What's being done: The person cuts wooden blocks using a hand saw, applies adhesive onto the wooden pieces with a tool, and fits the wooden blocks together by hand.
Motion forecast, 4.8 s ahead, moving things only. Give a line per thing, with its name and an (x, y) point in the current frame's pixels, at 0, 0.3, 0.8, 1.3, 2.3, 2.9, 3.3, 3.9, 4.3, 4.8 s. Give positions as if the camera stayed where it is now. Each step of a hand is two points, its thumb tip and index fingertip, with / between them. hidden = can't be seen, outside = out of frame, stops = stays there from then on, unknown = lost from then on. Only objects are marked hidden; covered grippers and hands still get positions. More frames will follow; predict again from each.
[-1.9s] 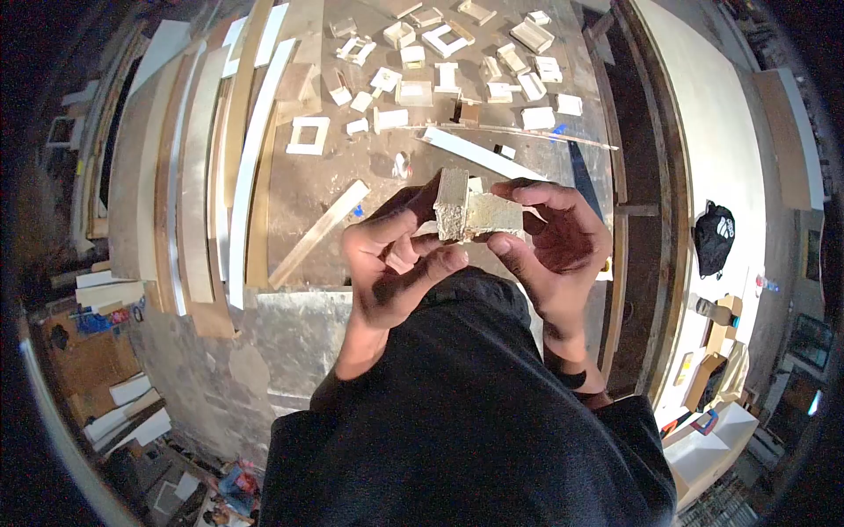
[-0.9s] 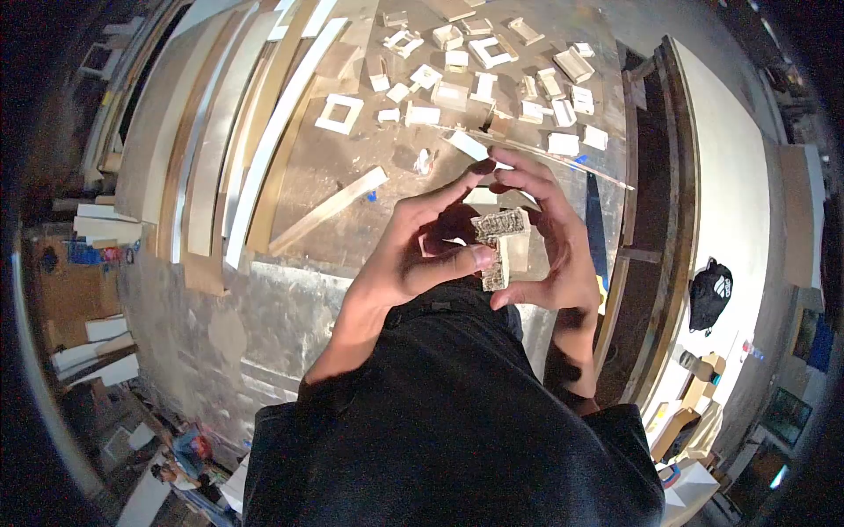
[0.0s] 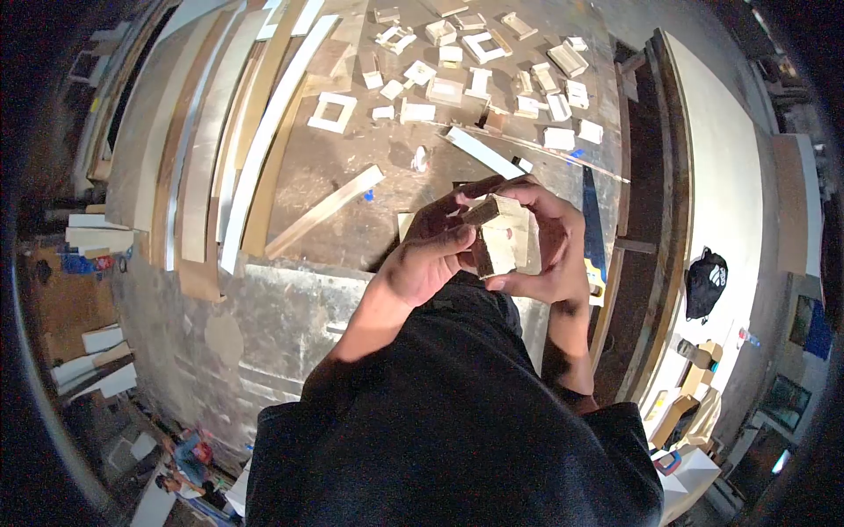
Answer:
L-shaped wooden block assembly: (491, 235) (461, 216) (432, 209) stops
flat rectangular wooden block: (479, 191) (479, 191) (479, 191) (479, 191) (479, 191) (479, 191) (479, 191) (475, 195) (482, 217) (465, 235)
left hand: (468, 229)/(491, 187) (447, 225)/(438, 170) (415, 226)/(408, 195) (344, 230)/(346, 210) (374, 239)/(374, 251) (382, 244)/(386, 251) (381, 242)/(383, 235) (386, 258)/(376, 256) (389, 247)/(384, 245) (427, 255)/(428, 237)
right hand: (490, 285)/(499, 201) (477, 264)/(499, 160) (431, 232)/(439, 211) (430, 219)/(437, 201) (500, 233)/(502, 226) (483, 220)/(502, 204) (465, 228)/(470, 226) (467, 205)/(474, 180) (466, 206)/(474, 205) (456, 226)/(461, 221)

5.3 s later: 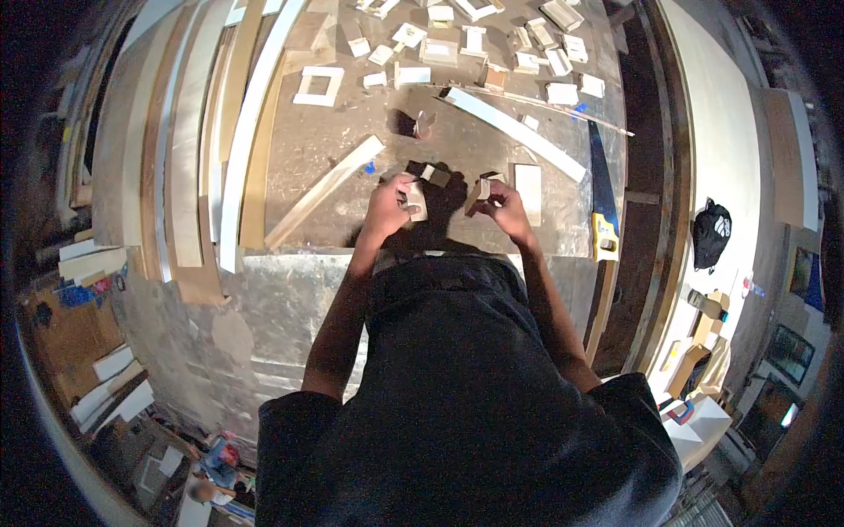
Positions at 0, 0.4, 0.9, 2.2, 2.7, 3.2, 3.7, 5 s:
flat rectangular wooden block: (477, 196) (466, 187) (450, 182) (443, 181) (443, 180) (443, 180) (445, 181) (538, 206)
left hand: (421, 209)/(412, 181) (423, 201)/(414, 172) (415, 199)/(406, 173) (417, 199)/(407, 174) (417, 198)/(407, 171) (416, 199)/(406, 173) (416, 199)/(407, 175) (509, 183)/(513, 181)
right hand: (476, 205)/(475, 190) (462, 193)/(466, 173) (450, 188)/(456, 168) (443, 188)/(448, 168) (443, 188)/(449, 168) (442, 190)/(448, 170) (439, 189)/(445, 168) (562, 227)/(544, 168)

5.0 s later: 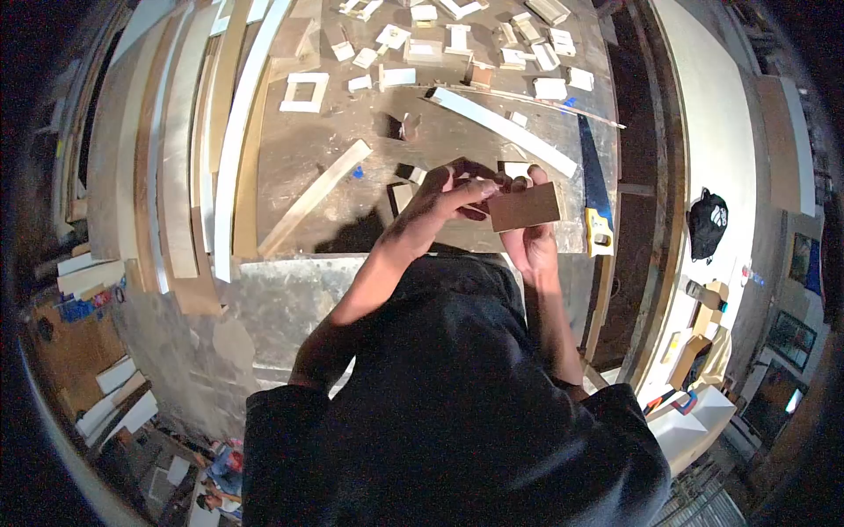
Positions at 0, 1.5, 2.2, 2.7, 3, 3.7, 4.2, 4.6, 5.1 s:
flat rectangular wooden block: (524, 207) (585, 230) (647, 243) (627, 218) stops
hand saw with yellow handle: (595, 186) (603, 186) (623, 210) (682, 247) (645, 221) (646, 208) (667, 220) stops
left hand: (491, 186)/(496, 183) (581, 223)/(582, 217) (644, 239)/(644, 235) (628, 214)/(627, 210) (626, 209)/(626, 206) (624, 211)/(624, 207) (626, 212)/(621, 211) (611, 209)/(611, 204) (618, 209)/(615, 207)
right hand: (547, 229)/(529, 168) (597, 252)/(605, 233) (621, 267)/(625, 250) (668, 286)/(665, 283) (643, 237)/(638, 239) (642, 227)/(640, 226) (664, 265)/(661, 260) (654, 267)/(651, 266) (657, 269)/(656, 267)

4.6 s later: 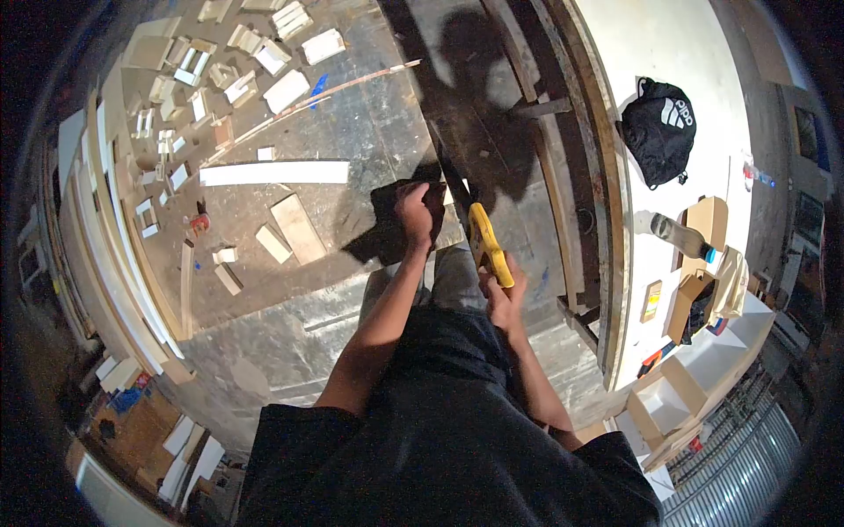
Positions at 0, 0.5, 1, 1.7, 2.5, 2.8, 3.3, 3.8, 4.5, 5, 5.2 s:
hand saw with yellow handle: (466, 204) (462, 204) (456, 200) (459, 199) (459, 170) (451, 167) (451, 174) (457, 172) (458, 170) (467, 190) (473, 190)
left hand: (425, 191)/(426, 183) (431, 189)/(430, 186) (437, 192)/(437, 185) (419, 162)/(415, 152) (424, 163)/(412, 150) (423, 163)/(412, 150) (425, 162)/(415, 147) (424, 166)/(413, 151) (431, 157)/(413, 148) (433, 156)/(418, 152) (437, 162)/(422, 157)
right hand: (486, 274)/(489, 269) (482, 282)/(490, 272) (465, 275)/(470, 256) (468, 262)/(468, 262) (481, 217)/(481, 214) (473, 219)/(476, 209) (464, 225)/(469, 238) (483, 216)/(482, 234) (479, 226)/(484, 231) (488, 238)/(500, 237) (493, 248)/(497, 257)

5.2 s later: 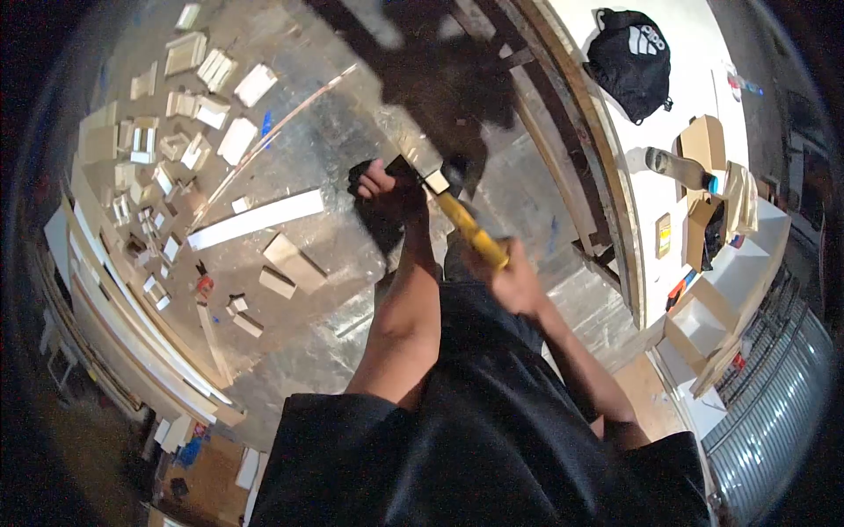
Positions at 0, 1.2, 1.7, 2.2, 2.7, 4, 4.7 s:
hand saw with yellow handle: (439, 196) (439, 202) (431, 195) (423, 188) (422, 184) (444, 206) (430, 206)
right hand: (473, 252)/(481, 257) (464, 273)/(474, 278) (452, 257)/(455, 254) (450, 229)/(461, 228) (445, 237)/(448, 242) (475, 265)/(478, 273) (458, 266)/(480, 252)

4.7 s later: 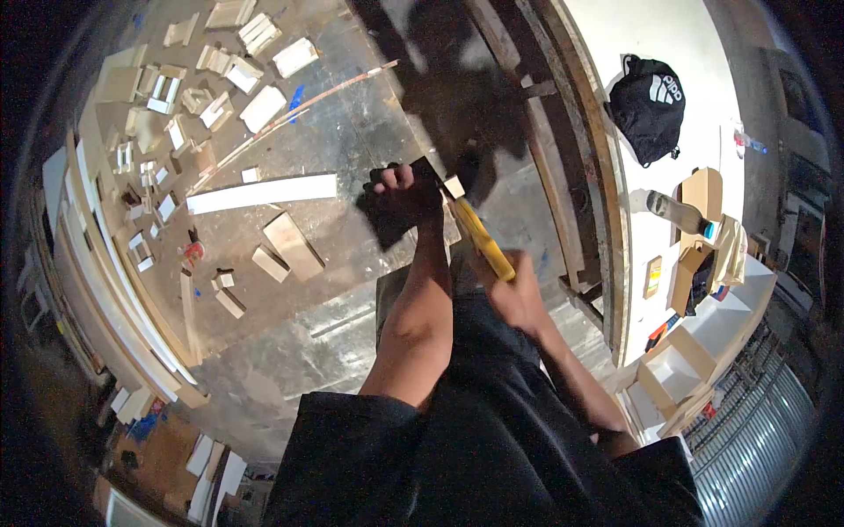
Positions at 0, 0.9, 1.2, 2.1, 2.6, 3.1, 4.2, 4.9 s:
hand saw with yellow handle: (456, 204) (463, 212) (459, 205) (473, 217) (463, 195) (463, 202) (494, 231) (477, 229)
left hand: (408, 173)/(408, 178) (416, 175)/(411, 172) (419, 179)/(412, 173) (427, 176)/(418, 172) (430, 177)/(422, 173) (425, 181)/(416, 177) (419, 184)/(407, 181) (427, 183)/(418, 186)
right hand: (476, 265)/(496, 257) (482, 283)/(500, 279) (481, 268)/(502, 260) (492, 279)/(512, 270) (490, 270)/(515, 262) (488, 273)/(501, 271) (504, 295)/(508, 302) (494, 294)/(514, 286)

